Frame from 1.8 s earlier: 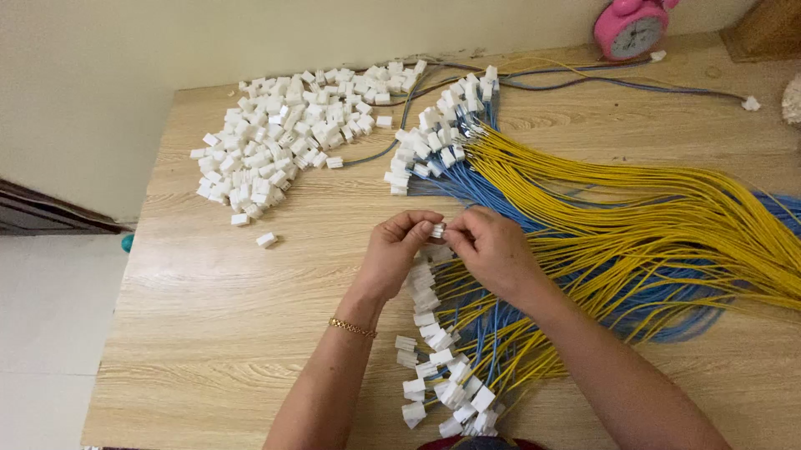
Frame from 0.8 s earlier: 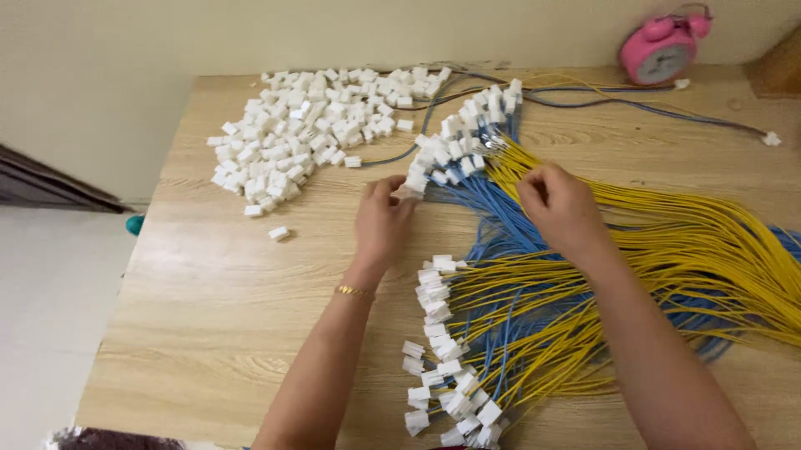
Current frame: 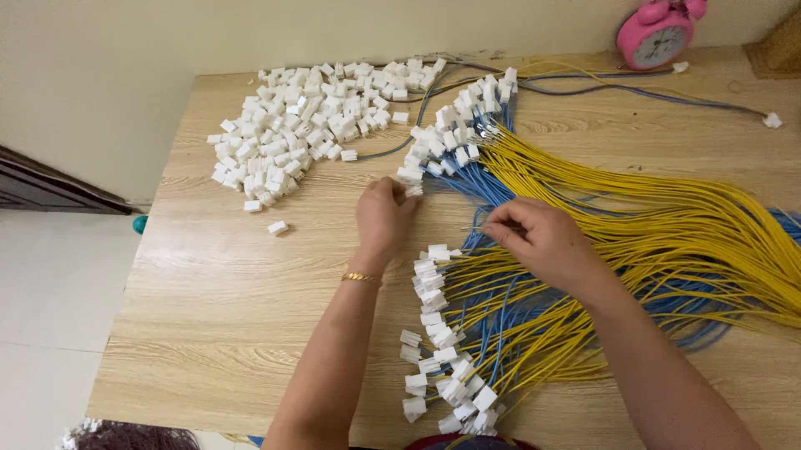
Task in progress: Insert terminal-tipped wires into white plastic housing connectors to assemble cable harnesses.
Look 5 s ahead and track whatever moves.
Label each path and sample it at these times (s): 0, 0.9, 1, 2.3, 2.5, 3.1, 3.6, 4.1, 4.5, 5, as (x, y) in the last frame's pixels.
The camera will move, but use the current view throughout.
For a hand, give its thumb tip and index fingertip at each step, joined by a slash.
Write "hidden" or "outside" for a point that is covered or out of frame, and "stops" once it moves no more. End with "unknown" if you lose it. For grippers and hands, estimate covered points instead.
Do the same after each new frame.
white connector on blue wire: (413, 190) (456, 222) (456, 221) (465, 232) (466, 248) (466, 258) stops
yellow terminal-tipped wire: (503, 226) (513, 224) (513, 223) (499, 232) (508, 246) hidden hidden hidden hidden hidden
bunch of yellow wires: (598, 179) (598, 179) (598, 179) (598, 179) (598, 179) (641, 179) (599, 169) (637, 137) (653, 151) (623, 150)
left hand: (417, 199)/(400, 196) (453, 225)/(456, 214) (451, 225)/(456, 212) (462, 237)/(468, 226) (461, 254)/(468, 245) (451, 214)/(456, 211) (455, 205)/(462, 201) (439, 214)/(446, 210) (447, 222)/(454, 217) (452, 245)/(460, 240)
right hand: (487, 231)/(492, 226) (499, 228)/(506, 221) (499, 225)/(506, 220) (491, 223)/(492, 215) (525, 178)/(534, 175) (540, 181)/(555, 168) (570, 179)/(573, 158) (618, 126)/(624, 105) (570, 169)/(582, 168) (606, 129)/(630, 110)

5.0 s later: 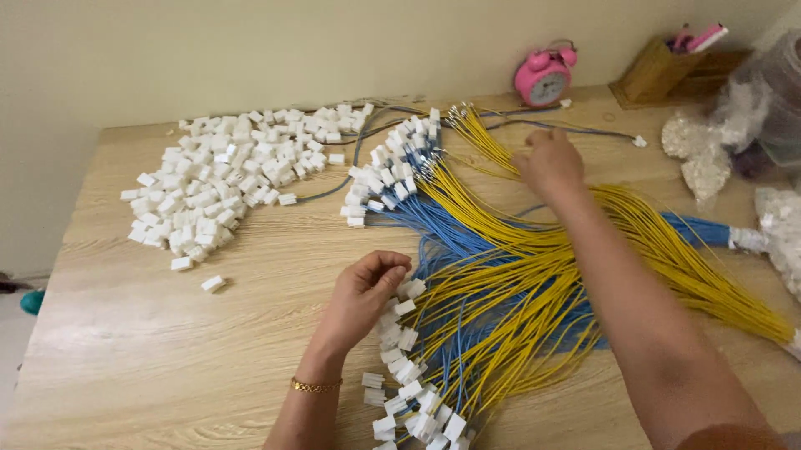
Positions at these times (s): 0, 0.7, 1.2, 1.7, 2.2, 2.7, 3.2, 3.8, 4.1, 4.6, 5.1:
white connector on blue wire: hidden hidden hidden hidden hidden hidden hidden hidden (379, 202) (393, 237) (403, 248)
small bunch of yellow wires: (482, 225) (473, 191) (488, 182) (470, 207) (466, 195) (463, 198) (459, 196) (459, 198) (453, 214) (455, 230) (459, 238)
left hand: (402, 270)/(408, 265) (388, 276)/(394, 269) (393, 266)/(397, 252) (353, 229)/(347, 216) (365, 209)/(353, 194) (379, 212)/(371, 209) (386, 197)/(385, 192) (383, 202)/(383, 187) (376, 207)/(380, 198) (391, 243)/(395, 227) (404, 253)/(411, 237)
right hand: (517, 158)/(532, 143) (453, 186)/(460, 187) (465, 174)/(470, 185) (449, 223)/(443, 215) (446, 196)/(441, 193) (440, 202)/(440, 205) (440, 201)/(439, 205) (439, 203)/(436, 201) (433, 222)/(431, 220) (434, 239)/(442, 241) (435, 251)/(444, 249)

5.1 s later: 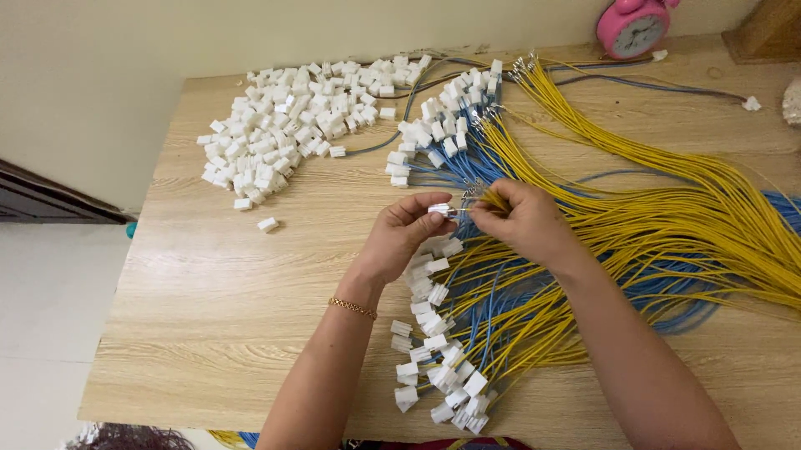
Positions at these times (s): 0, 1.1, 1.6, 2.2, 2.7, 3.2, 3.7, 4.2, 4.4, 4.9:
white connector on blue wire: (439, 210) (443, 219) (444, 185) (474, 257) hidden hidden hidden hidden hidden hidden
white connector on blue wire: (399, 181) (399, 181) (399, 181) (411, 179) (444, 197) (449, 200) (449, 201) (459, 212) (457, 217) (448, 220)
small bunch of yellow wires: (499, 202) (485, 210) (504, 171) (473, 230) (507, 202) (501, 202) (501, 203) (492, 211) (487, 214) (478, 219)
left hand: (439, 215)/(449, 199) (447, 226)/(454, 214) (401, 182)/(394, 170) (412, 186)/(411, 175) (434, 195)/(447, 186) (435, 194)/(450, 186) (436, 195)/(449, 188) (449, 207)/(458, 202) (449, 211)/(456, 208) (439, 214)/(446, 211)
right hand: (472, 215)/(483, 213) (468, 219)/(466, 214) (487, 178)/(492, 184) (457, 240)/(457, 240) (481, 206)/(482, 207) (480, 205)/(487, 210) (481, 204)/(482, 209) (471, 214)/(483, 214) (467, 219)/(478, 215) (460, 223)/(467, 219)

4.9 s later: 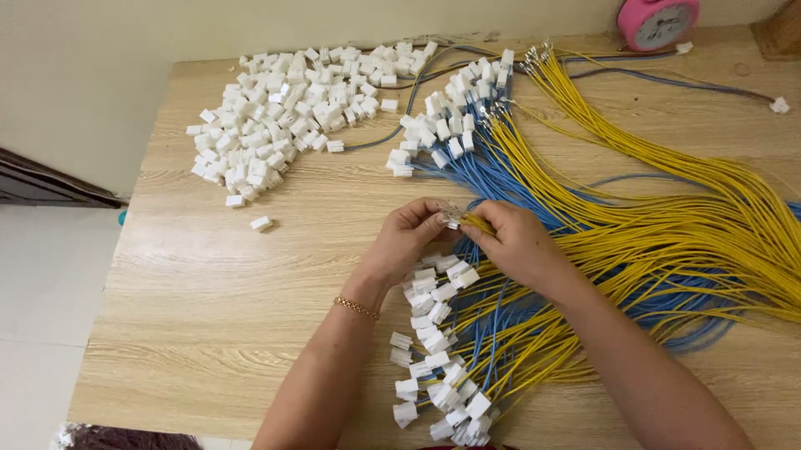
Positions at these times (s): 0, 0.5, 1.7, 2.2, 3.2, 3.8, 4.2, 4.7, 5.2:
white connector on blue wire: (452, 224) (437, 243) hidden hidden hidden hidden hidden hidden hidden
white connector on blue wire: hidden (405, 169) (446, 220) (447, 219) (445, 208) (455, 219) (452, 222) (430, 243) (430, 243)
small bunch of yellow wires: (484, 225) (517, 178) (495, 210) (500, 200) (507, 199) (489, 215) (483, 215) (541, 163) (544, 161)
left hand: (442, 217)/(450, 214) (420, 204)/(420, 200) (446, 208)/(457, 206) (442, 203)/(453, 198) (428, 200)/(443, 195) (446, 210)/(455, 212) (446, 212)/(454, 216) (451, 165)/(449, 162) (456, 145)/(460, 144)
right hand: (465, 229)/(472, 225) (494, 178)/(489, 178) (471, 214)/(482, 218) (474, 203)/(482, 210) (475, 211)/(482, 210) (465, 221)/(476, 221) (463, 222)/(468, 226) (516, 163)/(515, 168) (513, 167)/(511, 165)

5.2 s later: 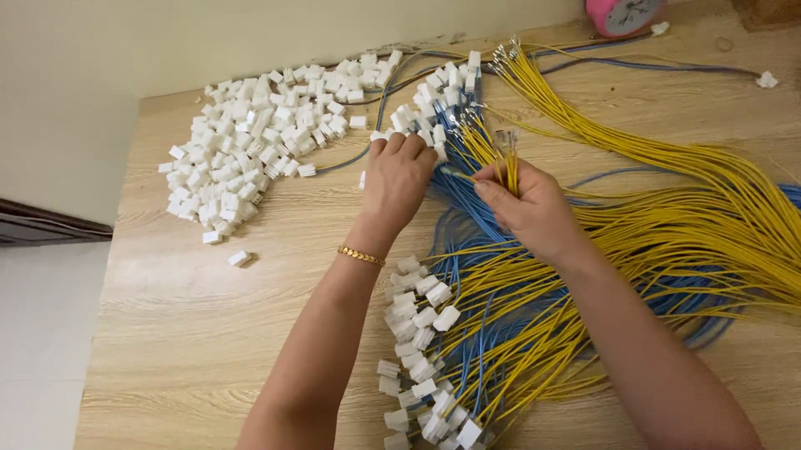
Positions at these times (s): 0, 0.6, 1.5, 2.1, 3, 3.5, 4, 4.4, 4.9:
white connector on blue wire: hidden (434, 166) (411, 248) (417, 247) (407, 261) (396, 268) (396, 268) hidden hidden
white connector on blue wire: hidden hidden (409, 180) (409, 180) (409, 180) (409, 180) (404, 181) (416, 219) (418, 225)
small bunch of yellow wires: (512, 179) (513, 199) (484, 229) (476, 240) (488, 218) (492, 194) (489, 199) (484, 218) (483, 224)
left hand: (424, 165)/(429, 163) (426, 178)/(433, 174) (403, 237)/(419, 223) (406, 234)/(427, 226) (406, 248)/(415, 248) (413, 187)/(401, 175) (415, 188)/(408, 171) (401, 220)/(413, 208) (402, 215)/(421, 212)
right hand: (481, 187)/(479, 185) (486, 208)/(485, 207) (452, 240)/(459, 239) (454, 251)/(464, 241) (462, 220)/(459, 222) (471, 203)/(473, 207) (461, 210)/(460, 208) (457, 227)/(459, 228) (455, 234)/(465, 235)

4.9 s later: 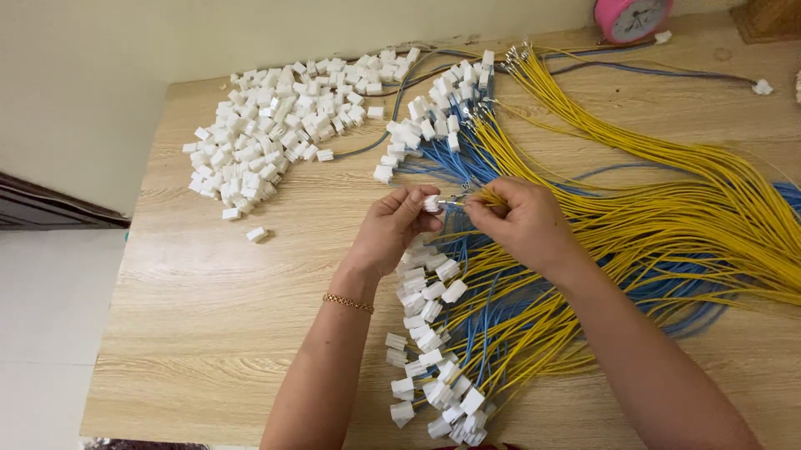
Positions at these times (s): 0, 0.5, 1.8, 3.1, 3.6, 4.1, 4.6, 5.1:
white connector on blue wire: (432, 204) (436, 205) (436, 210) (421, 246) hidden hidden hidden hidden
white connector on blue wire: hidden hidden hidden (403, 204) (434, 225) (434, 217) (440, 217) (444, 205)
small bunch of yellow wires: (496, 200) (491, 200) (466, 211) (485, 188) (472, 200) (477, 197) (480, 200) (502, 193)
left hand: (417, 193)/(435, 192) (420, 193)/(438, 196) (429, 200)/(440, 199) (408, 218)/(408, 187) (436, 201)/(445, 201) (430, 200)/(438, 202) (435, 201)/(446, 198) (430, 197)/(440, 185)
right hand: (469, 208)/(478, 211) (467, 212)/(476, 205) (448, 211)/(457, 208) (465, 197)/(467, 197) (455, 207)/(462, 214) (457, 203)/(459, 205) (460, 207)/(463, 214) (474, 204)/(476, 204)

